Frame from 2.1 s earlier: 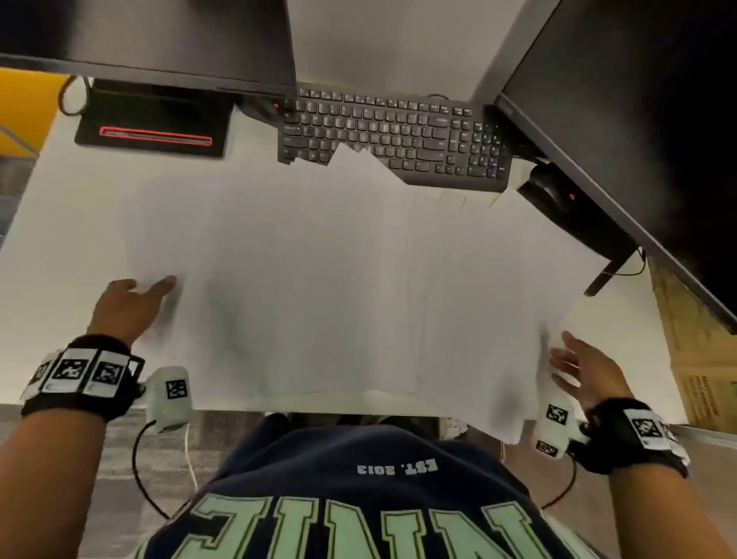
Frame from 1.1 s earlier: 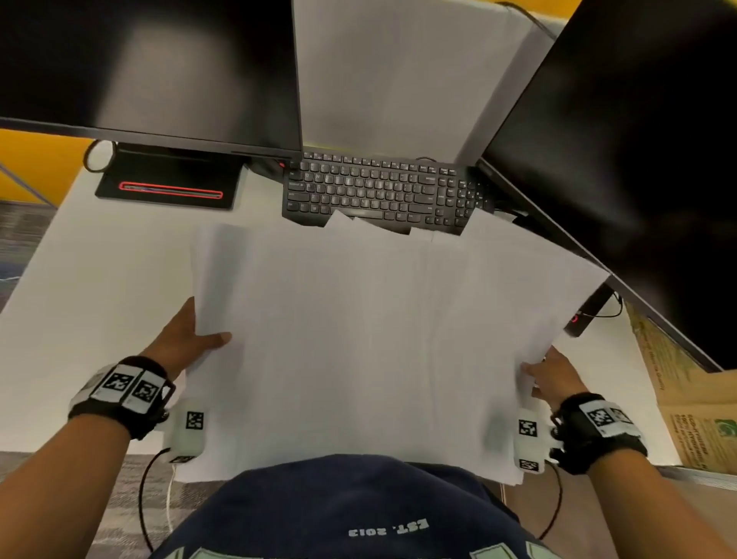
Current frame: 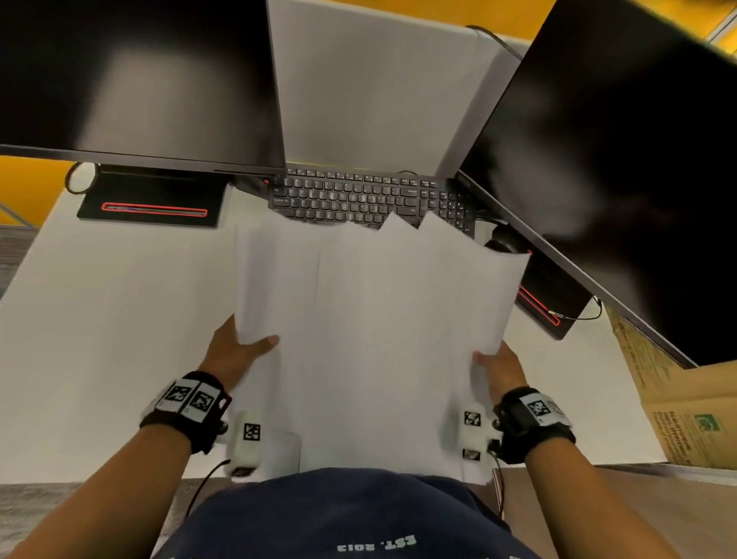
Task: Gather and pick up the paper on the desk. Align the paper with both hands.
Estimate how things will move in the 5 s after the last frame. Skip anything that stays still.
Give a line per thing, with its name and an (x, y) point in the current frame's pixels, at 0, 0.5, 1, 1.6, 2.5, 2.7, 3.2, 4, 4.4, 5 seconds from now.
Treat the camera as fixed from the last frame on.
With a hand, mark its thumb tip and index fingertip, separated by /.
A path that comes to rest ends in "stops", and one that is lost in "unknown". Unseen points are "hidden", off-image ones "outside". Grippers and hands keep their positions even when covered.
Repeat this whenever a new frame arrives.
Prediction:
stack of white paper sheets: (371, 346) (365, 354) (358, 351) (361, 351) (361, 345) (361, 347) (369, 314) (377, 263) (374, 275) (379, 283)
left hand: (279, 336)/(260, 317) (281, 332)/(270, 322) (283, 322)/(268, 323) (279, 332)/(270, 332) (309, 313)/(300, 314) (307, 318)/(294, 317) (315, 298)/(302, 286) (305, 271)/(296, 219) (270, 274)/(280, 244) (238, 223)/(306, 245)
right hand: (475, 358)/(476, 340) (461, 353)/(458, 344) (469, 333)/(462, 332) (472, 336)/(460, 338) (441, 331)/(438, 332) (445, 335)/(441, 336) (417, 331)/(426, 311) (432, 305)/(453, 269) (446, 312)/(469, 278) (423, 307)/(444, 266)

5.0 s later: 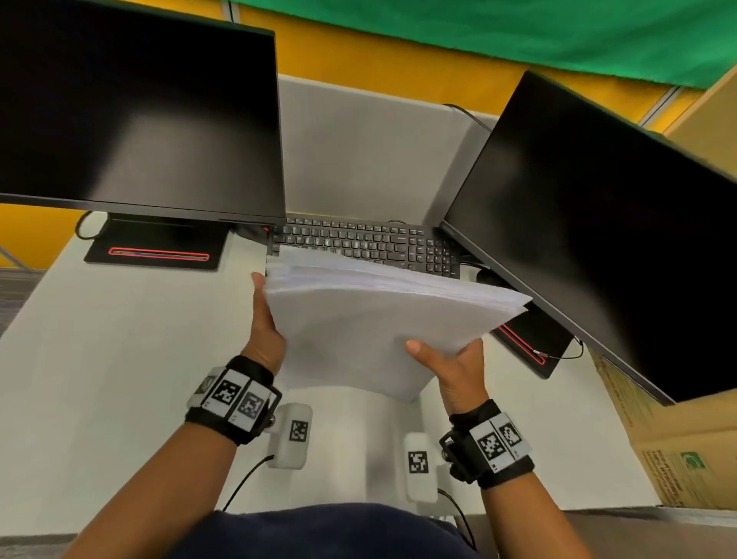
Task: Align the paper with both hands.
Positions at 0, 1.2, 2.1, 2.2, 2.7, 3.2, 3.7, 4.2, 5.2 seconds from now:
stack of white paper sheets: (371, 323) (367, 300) (370, 309) (375, 301) (376, 285) (379, 284) (378, 261) (371, 281) (374, 293)
left hand: (244, 268)/(306, 288) (267, 292)/(316, 302) (256, 274)/(307, 271) (259, 261)/(315, 255) (267, 233)/(312, 224) (286, 264)/(316, 259) (325, 235)/(318, 212) (281, 221)/(298, 202) (404, 248)/(372, 148)
right hand: (412, 345)/(431, 307) (411, 340)/(419, 317) (411, 334)/(429, 305) (413, 327)/(433, 296) (428, 292)/(457, 266) (405, 312)/(437, 286) (440, 276)/(449, 253) (450, 277)/(474, 254) (432, 305)/(453, 267)

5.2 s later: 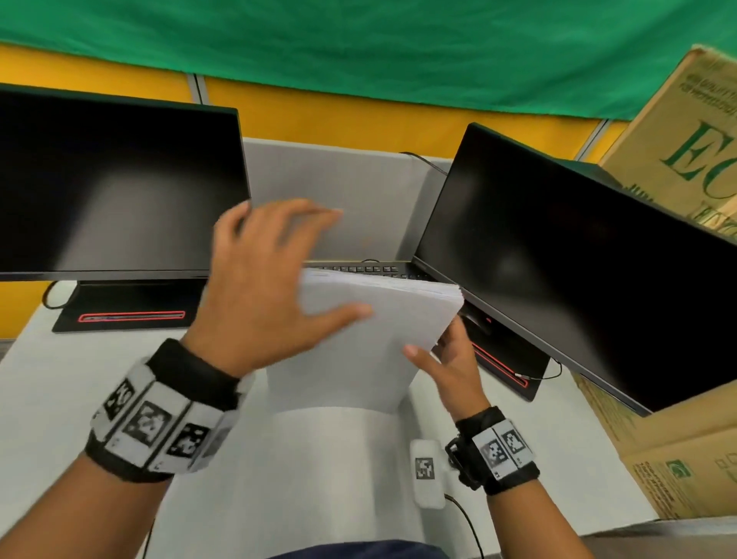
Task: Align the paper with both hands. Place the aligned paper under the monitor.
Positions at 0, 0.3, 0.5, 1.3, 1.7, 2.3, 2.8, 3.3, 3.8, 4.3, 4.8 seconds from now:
stack of white paper sheets: (351, 340) (355, 340) (350, 347) (299, 305) (307, 360) (304, 390) (303, 390) (302, 392) (298, 392) (296, 394) (307, 394)
left hand: (370, 305)/(333, 214) (382, 306)/(392, 278) (361, 302)/(373, 295) (178, 331)/(170, 305) (202, 376)/(207, 347) (183, 358)/(193, 360) (179, 359)/(195, 364) (178, 360)/(194, 366) (163, 358)/(197, 364) (153, 361)/(201, 364) (199, 398)/(200, 378)
right hand: (408, 347)/(424, 307) (389, 369)/(392, 346) (382, 382)/(385, 367) (407, 335)/(418, 315) (402, 381)/(411, 356) (414, 370)/(409, 371) (426, 363)/(423, 378) (421, 363)/(417, 374) (429, 364)/(409, 369) (432, 365)/(412, 361) (413, 399)/(407, 381)

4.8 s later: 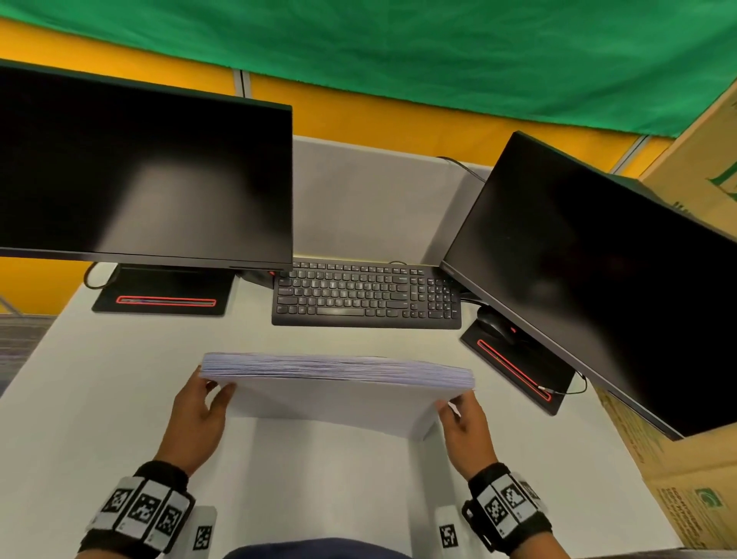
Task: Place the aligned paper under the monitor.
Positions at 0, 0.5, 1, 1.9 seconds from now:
stack of white paper sheets: (336, 390) (333, 391) (140, 372) (115, 419)
left hand: (233, 385)/(236, 365) (221, 380)/(225, 373) (36, 261)/(42, 256) (128, 314)/(144, 300)
right hand: (439, 403)/(435, 384) (444, 396)/(444, 411) (240, 444)/(264, 434) (26, 541)/(25, 546)

